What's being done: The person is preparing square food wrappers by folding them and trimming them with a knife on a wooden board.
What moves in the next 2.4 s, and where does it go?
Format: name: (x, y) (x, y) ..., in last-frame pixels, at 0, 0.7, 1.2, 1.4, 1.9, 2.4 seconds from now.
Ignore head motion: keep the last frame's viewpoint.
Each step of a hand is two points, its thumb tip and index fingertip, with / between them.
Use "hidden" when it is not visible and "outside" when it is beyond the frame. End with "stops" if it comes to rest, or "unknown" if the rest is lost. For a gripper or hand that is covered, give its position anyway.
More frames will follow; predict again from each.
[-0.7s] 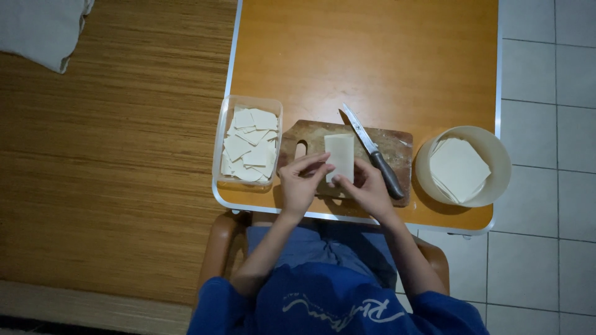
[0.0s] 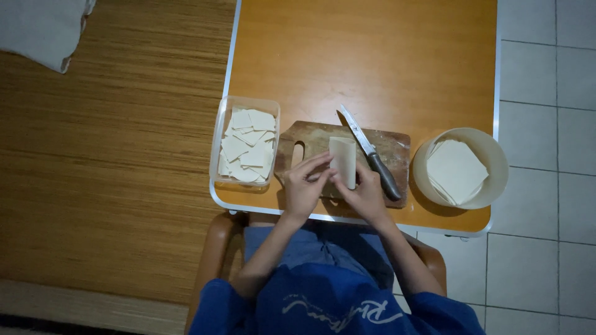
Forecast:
folded pale dough wrapper: (343, 162) (346, 168) (346, 168) (327, 150) (309, 131) (302, 126)
black-handled kitchen knife: (370, 152) (370, 152) (370, 152) (370, 152) (362, 150) (382, 172)
left hand: (335, 169)/(331, 154) (336, 167)/(323, 149) (339, 168)/(335, 164) (320, 151)/(321, 152) (303, 132)/(304, 133) (294, 130)/(297, 129)
right hand: (329, 177)/(336, 166) (332, 188)/(341, 167) (333, 189)/(343, 163) (348, 179)/(366, 154) (374, 173)/(383, 165) (397, 197)/(406, 185)

